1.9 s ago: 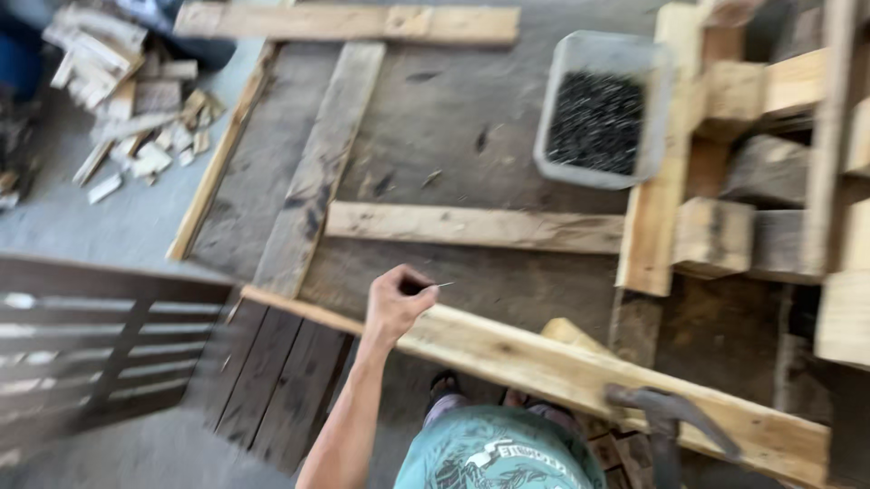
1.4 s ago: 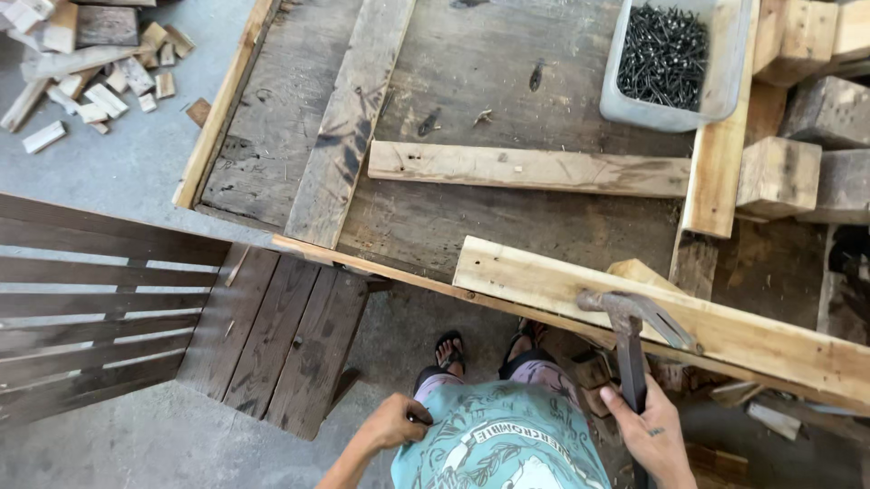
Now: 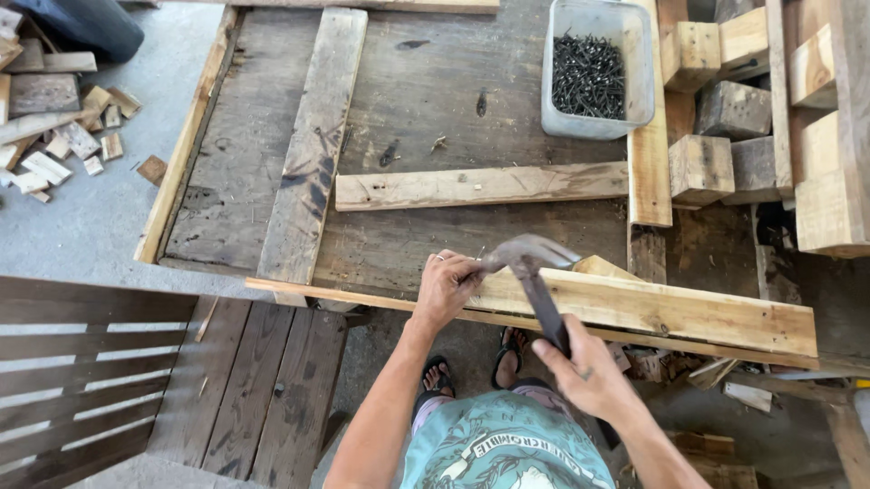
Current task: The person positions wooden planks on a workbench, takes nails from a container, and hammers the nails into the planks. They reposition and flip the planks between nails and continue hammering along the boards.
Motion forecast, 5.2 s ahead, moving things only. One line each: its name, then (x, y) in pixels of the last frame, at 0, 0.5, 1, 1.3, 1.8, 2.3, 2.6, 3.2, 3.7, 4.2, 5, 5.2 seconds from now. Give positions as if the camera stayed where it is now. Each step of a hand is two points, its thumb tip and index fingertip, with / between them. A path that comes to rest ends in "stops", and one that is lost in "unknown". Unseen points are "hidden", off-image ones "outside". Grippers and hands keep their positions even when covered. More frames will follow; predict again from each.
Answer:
claw hammer: (541, 296) (532, 292) (533, 305) (746, 357) (715, 357) (558, 335) (622, 416) (756, 477) (777, 449) (792, 275) (831, 401) (811, 392)
long pale wooden plank: (639, 307) (639, 307) (639, 307) (639, 307) (639, 307) (639, 307) (607, 300) (608, 313) (687, 316) stops
steel nail: hidden (450, 233) (451, 234) (452, 234) (455, 233) (448, 228) (439, 225) (501, 251) (679, 308) (699, 276) hidden hidden
left hand: (483, 275)/(482, 267) (459, 248)/(460, 249) (459, 248)/(460, 253) (463, 248)/(462, 253) (464, 247)/(463, 251) (464, 245)/(462, 247) (459, 257)/(454, 244) (488, 319)/(500, 264) (665, 319)/(672, 303) (695, 280)/(694, 271) (739, 322)/(741, 315) (754, 310)/(756, 299)
right hand: (538, 346)/(547, 341) (527, 339)/(544, 322) (523, 341)/(538, 317) (758, 362)/(763, 331) (718, 349)/(712, 360) (545, 383)/(554, 384) (599, 447)/(609, 444) (715, 488)/outside (745, 475)/(747, 482) (810, 330)/(815, 297) (827, 451)/(841, 427) (803, 431)/(818, 409)

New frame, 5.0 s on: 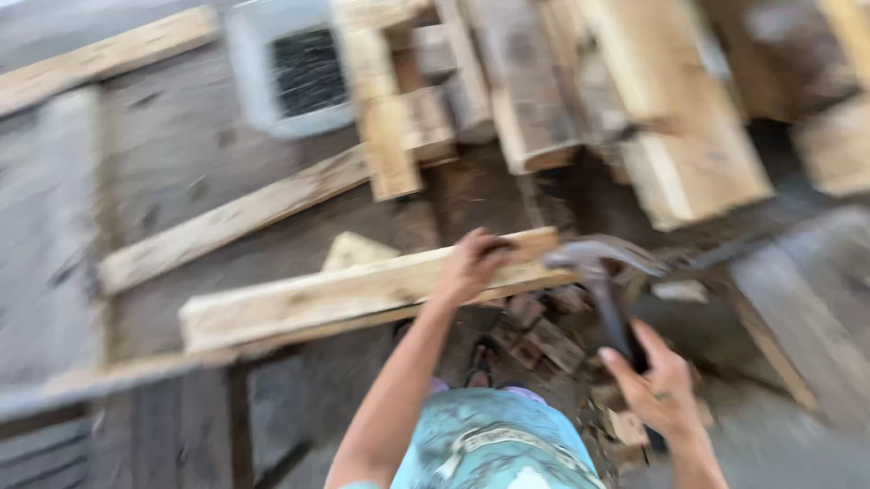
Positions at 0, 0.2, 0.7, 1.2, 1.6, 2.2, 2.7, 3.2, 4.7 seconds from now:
claw hammer: (608, 302) (600, 296) (602, 296) (603, 286) (600, 292) (642, 282) (628, 266) (641, 248) (577, 280)
long pale wooden plank: (370, 289) (370, 289) (378, 294) (379, 286) (366, 292) (366, 292) (366, 292) (366, 292) (351, 293)
left hand: (506, 257)/(511, 247) (512, 240)/(515, 228) (452, 234)/(448, 244) (454, 232)/(448, 237) (511, 237)/(511, 228) (519, 238)/(516, 233) (515, 241)/(510, 235) (510, 279)/(482, 214) (491, 290)/(461, 235)
right hand: (607, 353)/(625, 323) (598, 338)/(613, 310) (597, 341)/(616, 307) (597, 331)/(614, 302) (600, 334)/(616, 305) (617, 337)/(639, 295) (600, 315)/(630, 269) (633, 318)/(668, 264) (579, 330)/(595, 322)

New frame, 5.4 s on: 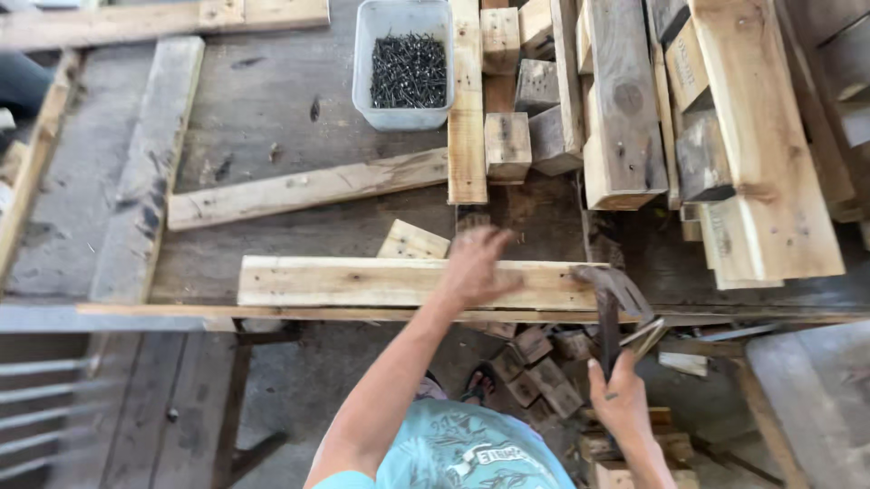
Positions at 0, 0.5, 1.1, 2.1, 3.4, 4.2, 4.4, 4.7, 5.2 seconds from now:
claw hammer: (608, 323) (604, 344) (590, 341) (583, 347) (577, 341) (593, 338) stops
pale square wooden block: (412, 243) (426, 262) hidden hidden hidden hidden (421, 309) stops
small bunch of nails: hidden hidden hidden (392, 80) (374, 111) (322, 347) hidden hidden hidden
left hand: (524, 283)/(508, 229) (428, 276)/(421, 265) (426, 250)/(425, 242) (406, 83)/(405, 78) (375, 110)/(384, 93) (328, 317)/(331, 327) (367, 329)/(360, 335) (375, 289)/(369, 275) (372, 287)/(361, 269)
right hand: (592, 361)/(613, 356) (568, 371)/(596, 373) (550, 357)/(575, 369) (541, 357)/(562, 370) (536, 341)/(551, 351) (555, 351)/(576, 347) (556, 344)/(574, 343) stops

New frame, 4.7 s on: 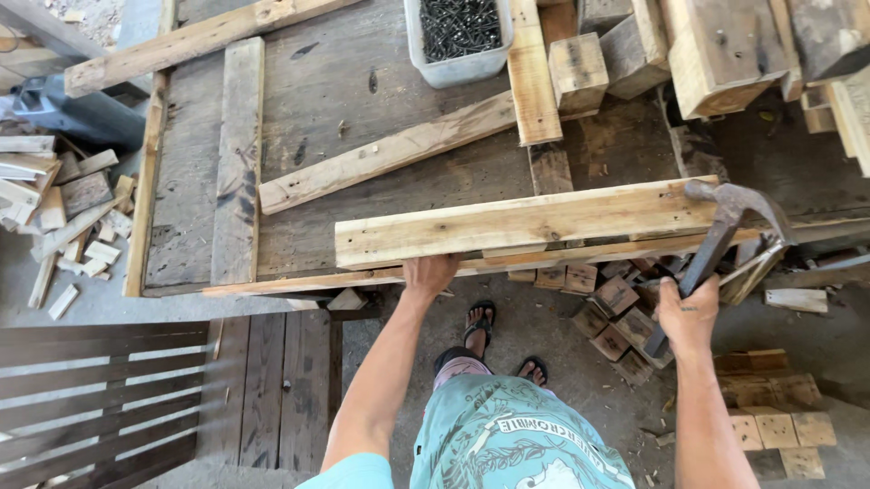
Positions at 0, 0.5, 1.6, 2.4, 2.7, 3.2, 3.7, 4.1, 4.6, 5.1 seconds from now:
claw hammer: (708, 254) (708, 252) (690, 248) (730, 243) (732, 248) (735, 252) (733, 246) (732, 244) (728, 247) (724, 248)
long pale wooden plank: (523, 221) (524, 220) (493, 226) (526, 220) (526, 222) (514, 223) stops
left hand: (463, 239)/(455, 226) (459, 238)/(447, 221) (306, 247)/(308, 262) (357, 232)/(345, 255) (355, 236)/(346, 258) (423, 271)/(418, 282) (466, 243)/(453, 227) (467, 243)/(450, 225) (585, 285)/(571, 292) (626, 221)/(610, 210)
right hand: (665, 271)/(685, 271) (665, 269)/(685, 268) (667, 281)/(692, 274) (699, 280)/(730, 277) (699, 282)/(726, 283) (706, 285)/(733, 286) (705, 281)/(735, 275) (711, 279)/(743, 274) (702, 278)/(743, 261) (700, 278)/(734, 270)

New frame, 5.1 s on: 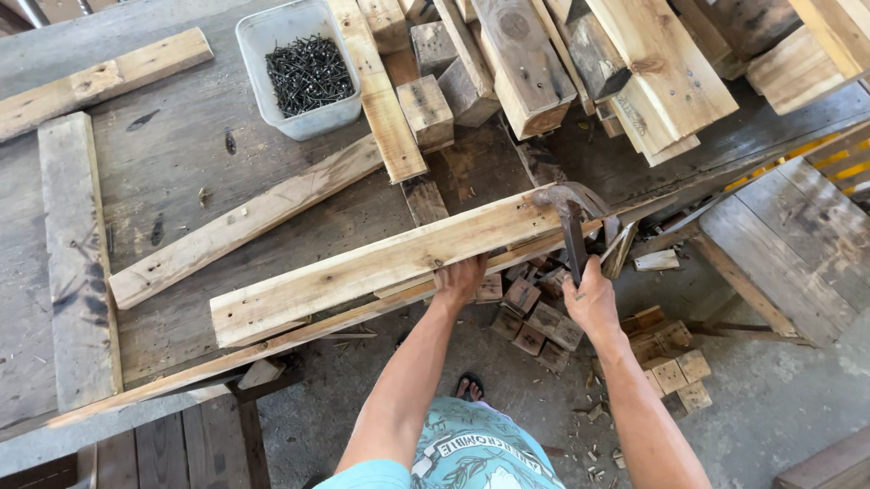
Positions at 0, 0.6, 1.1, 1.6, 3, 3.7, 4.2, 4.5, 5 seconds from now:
claw hammer: (575, 242) (573, 243) (585, 283) (574, 418) (534, 378) (531, 382) stops
small bunch of nails: hidden hidden hidden hidden (406, 429) (398, 442) (388, 405) (387, 382) (380, 322)
left hand: (493, 236)/(479, 228) (395, 310)/(378, 291) (389, 315)/(369, 290) (435, 406)/(431, 394) (422, 446)/(421, 438) (403, 457)/(404, 450) (390, 399)/(390, 412) (380, 365)/(381, 381) (378, 310)/(386, 310)
right hand: (564, 271)/(586, 258) (562, 275)/(581, 267) (562, 310)/(573, 310) (551, 439)/(556, 439) (525, 418)/(534, 415) (524, 424)/(534, 425) (521, 426)/(530, 425) stops

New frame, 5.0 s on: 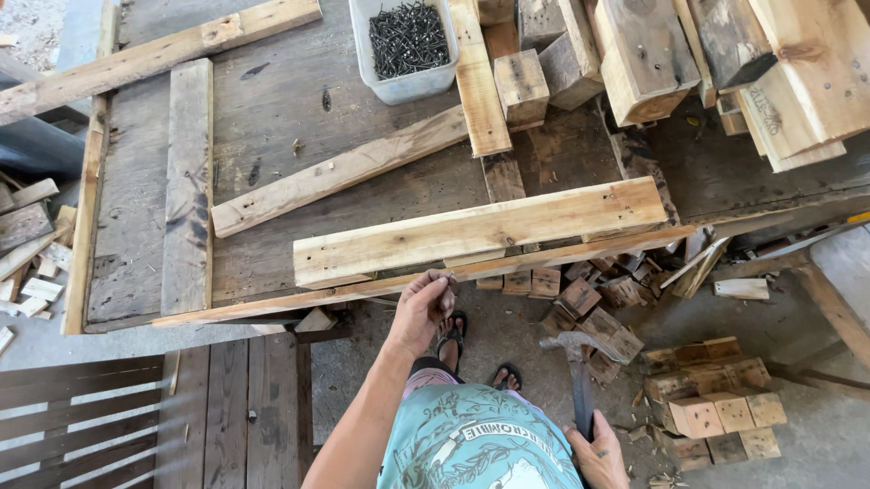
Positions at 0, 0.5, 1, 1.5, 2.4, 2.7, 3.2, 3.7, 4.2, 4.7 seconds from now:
claw hammer: (580, 387) (575, 380) (592, 356) (597, 279) (545, 272) (606, 342) (607, 386) (628, 366) (623, 364) (702, 284)
small bunch of nails: (443, 292) (441, 260) (471, 226) (477, 233) (478, 237) hidden hidden hidden hidden hidden
left hand: (443, 280)/(450, 282) (440, 258)/(443, 254) (476, 229)/(474, 222) (480, 236)/(480, 231) (486, 247)/(483, 229) (454, 279)/(441, 210) (450, 276)/(440, 221) stops
right hand: (562, 422)/(573, 422) (558, 416)/(568, 416) (572, 401)/(582, 394) (575, 336)/(591, 320) (550, 321)/(563, 305) (587, 382)/(598, 381) (583, 418)/(592, 422) (603, 394)/(609, 393) (597, 391)/(600, 390) (672, 292)/(675, 302)

